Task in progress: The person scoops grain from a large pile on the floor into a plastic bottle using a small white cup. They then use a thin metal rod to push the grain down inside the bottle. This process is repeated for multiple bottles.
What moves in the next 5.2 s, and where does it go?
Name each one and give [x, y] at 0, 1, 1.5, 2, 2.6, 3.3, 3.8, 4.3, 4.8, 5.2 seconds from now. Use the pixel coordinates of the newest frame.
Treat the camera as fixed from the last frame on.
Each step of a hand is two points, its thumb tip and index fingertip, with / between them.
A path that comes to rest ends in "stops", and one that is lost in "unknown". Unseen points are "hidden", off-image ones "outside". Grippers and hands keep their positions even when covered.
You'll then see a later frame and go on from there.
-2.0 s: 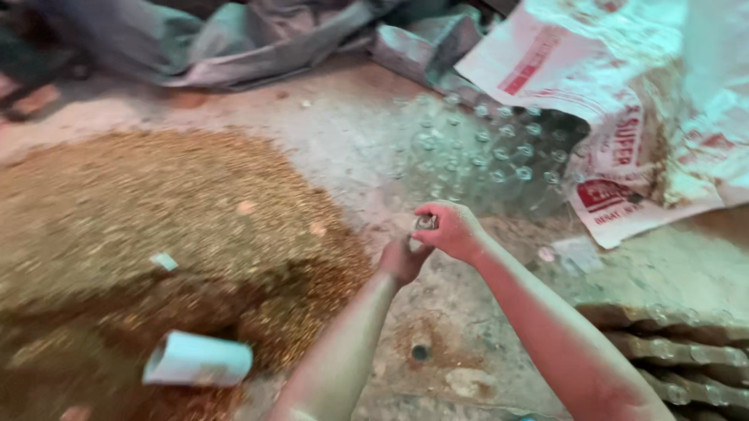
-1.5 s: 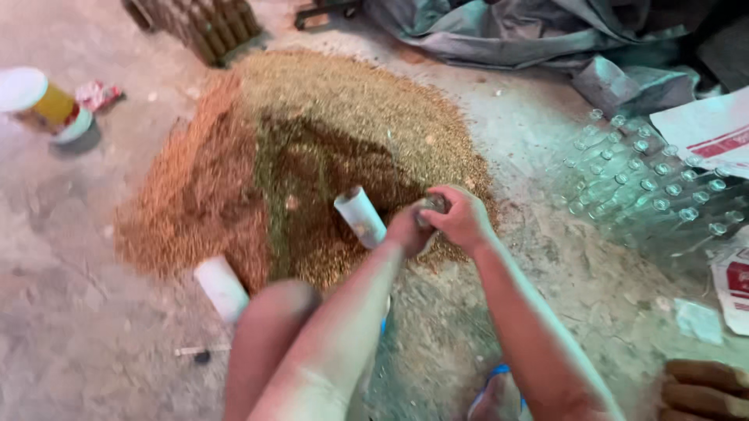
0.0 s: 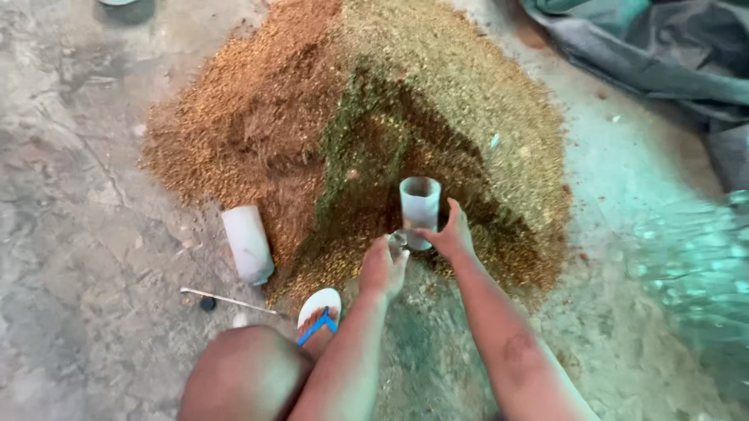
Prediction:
clear glass bottle: [398, 247] [425, 250] [448, 343] [436, 361] [413, 328] [410, 269] [412, 272] hidden hidden hidden
white plastic funnel cup: [419, 210] [468, 191] [462, 253] [402, 258] [392, 231] [434, 215] [449, 225] stops
left hand: [405, 247]/[393, 240] [429, 255]/[420, 243] [454, 317]/[450, 304] [438, 333]/[423, 344] [420, 294]/[407, 308] [413, 248]/[408, 242] [427, 240]/[418, 240] [389, 227]/[382, 218] [462, 258]/[432, 198] [468, 261]/[437, 203]
right hand: [419, 227]/[449, 197] [454, 197]/[475, 161] [442, 255]/[474, 232] [396, 269]/[418, 250] [383, 237]/[406, 220] [409, 240]/[447, 187] [418, 243]/[451, 207] [416, 248]/[446, 212] [459, 231]/[474, 195] [474, 150]/[481, 154]

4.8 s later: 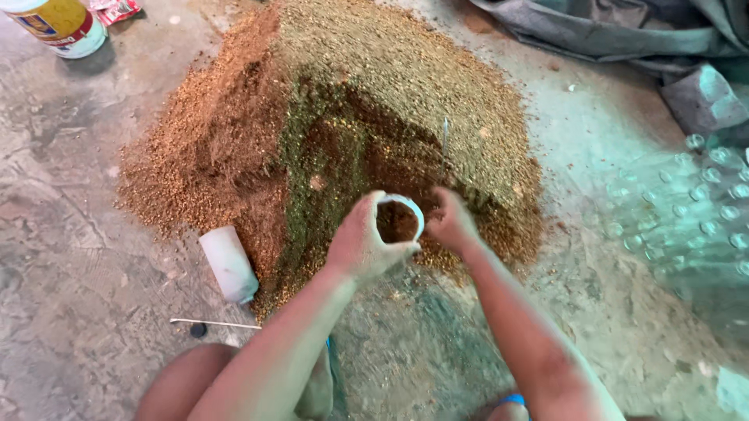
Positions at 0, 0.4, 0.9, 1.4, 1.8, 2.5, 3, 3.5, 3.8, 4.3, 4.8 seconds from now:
thin metal rod with loop handle: [445, 140] [437, 157] [558, 98] [414, 203] [406, 217] [402, 232] [398, 222] [412, 218] [402, 228] [402, 221] [405, 222]
left hand: [417, 249]/[384, 198] [420, 250]/[387, 202] [419, 252]/[391, 210] [423, 248]/[399, 201] [418, 256]/[398, 215] [413, 259]/[389, 211] [408, 256]/[391, 213] [416, 255]/[389, 206] [417, 253]/[391, 206] [418, 253]/[393, 206] [419, 253]/[397, 210]
right hand: [425, 227]/[434, 191] [431, 149]/[440, 152] [607, 50]/[605, 41] [408, 194]/[426, 201] [410, 206]/[418, 202] [405, 212]/[404, 206] [405, 219]/[404, 218] [423, 195]/[422, 195] [413, 207]/[410, 205] [412, 192]/[410, 190] [410, 194]/[409, 199]

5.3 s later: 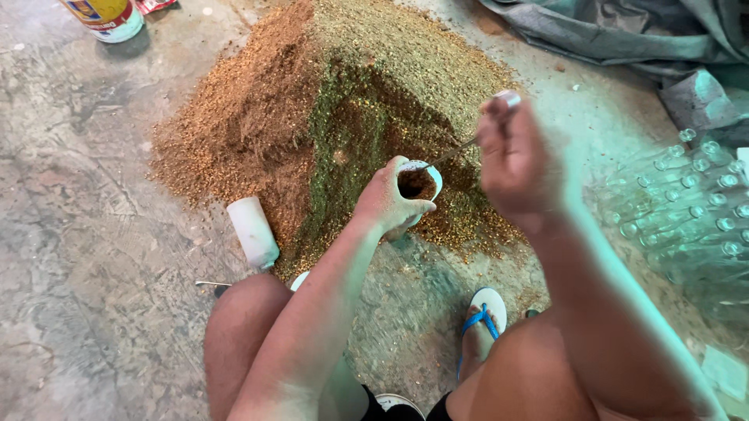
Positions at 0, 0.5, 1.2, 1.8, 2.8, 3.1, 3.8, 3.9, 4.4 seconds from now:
thin metal rod with loop handle: [463, 145] [453, 160] [426, 171] [445, 153] [432, 168] [483, 132] [424, 168] [440, 159] [427, 172]
right hand: [484, 120]/[477, 115] [463, 140]/[454, 142] [424, 167]/[427, 167] [466, 124]/[457, 127] [428, 153]/[436, 155] [496, 97]/[488, 91] [431, 147]/[425, 151] [449, 135]/[442, 138] [435, 162]/[433, 169]

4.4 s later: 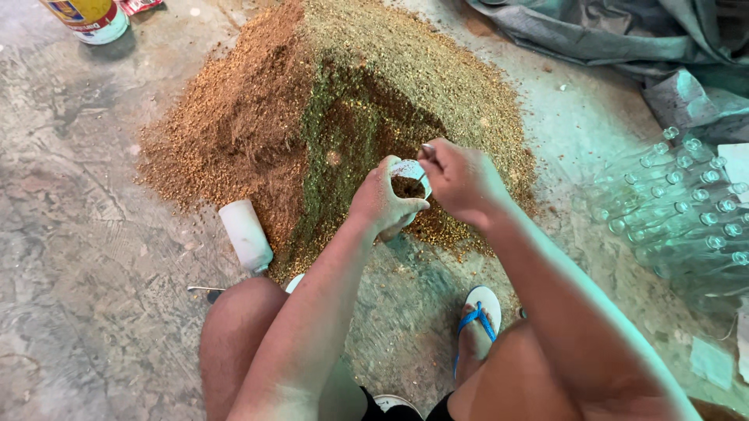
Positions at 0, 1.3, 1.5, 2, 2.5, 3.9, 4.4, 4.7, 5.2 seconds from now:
thin metal rod with loop handle: [421, 173] [442, 163] [428, 170] [427, 165] [425, 162] [430, 165] [432, 157] [423, 162] [425, 172]
right hand: [430, 163]/[428, 169] [456, 139]/[449, 138] [429, 161]/[431, 163] [430, 149]/[425, 155] [438, 136]/[434, 144] [434, 149]/[431, 152] [446, 131]/[438, 134] [437, 142]/[432, 149] [433, 154]/[428, 155]

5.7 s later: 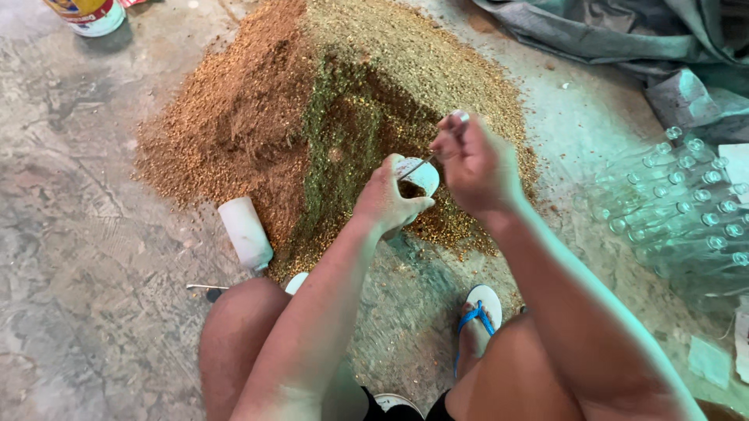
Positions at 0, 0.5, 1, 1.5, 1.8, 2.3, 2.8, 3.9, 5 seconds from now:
thin metal rod with loop handle: [427, 159] [432, 167] [421, 173] [431, 174] [432, 165] [426, 169] [464, 153] [426, 176] [434, 170]
right hand: [443, 136]/[435, 141] [440, 144]/[432, 148] [422, 168]/[422, 170] [432, 170]/[427, 172] [438, 150]/[432, 153] [430, 161]/[434, 171] [491, 123]/[483, 121] [426, 169]/[429, 172] [437, 158]/[432, 167]

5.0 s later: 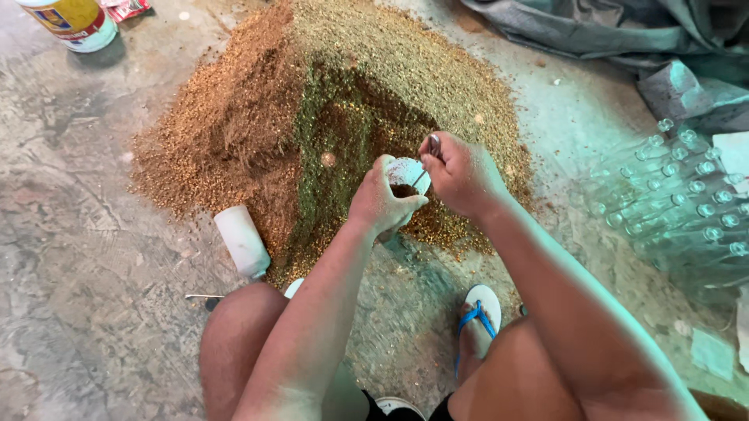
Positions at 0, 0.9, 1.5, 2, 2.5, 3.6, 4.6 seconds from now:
right hand: [426, 159]/[422, 168] [423, 147]/[421, 147] [436, 156]/[434, 160] [439, 143]/[434, 147] [417, 167]/[420, 169] [435, 145]/[429, 154] [436, 136]/[432, 141]

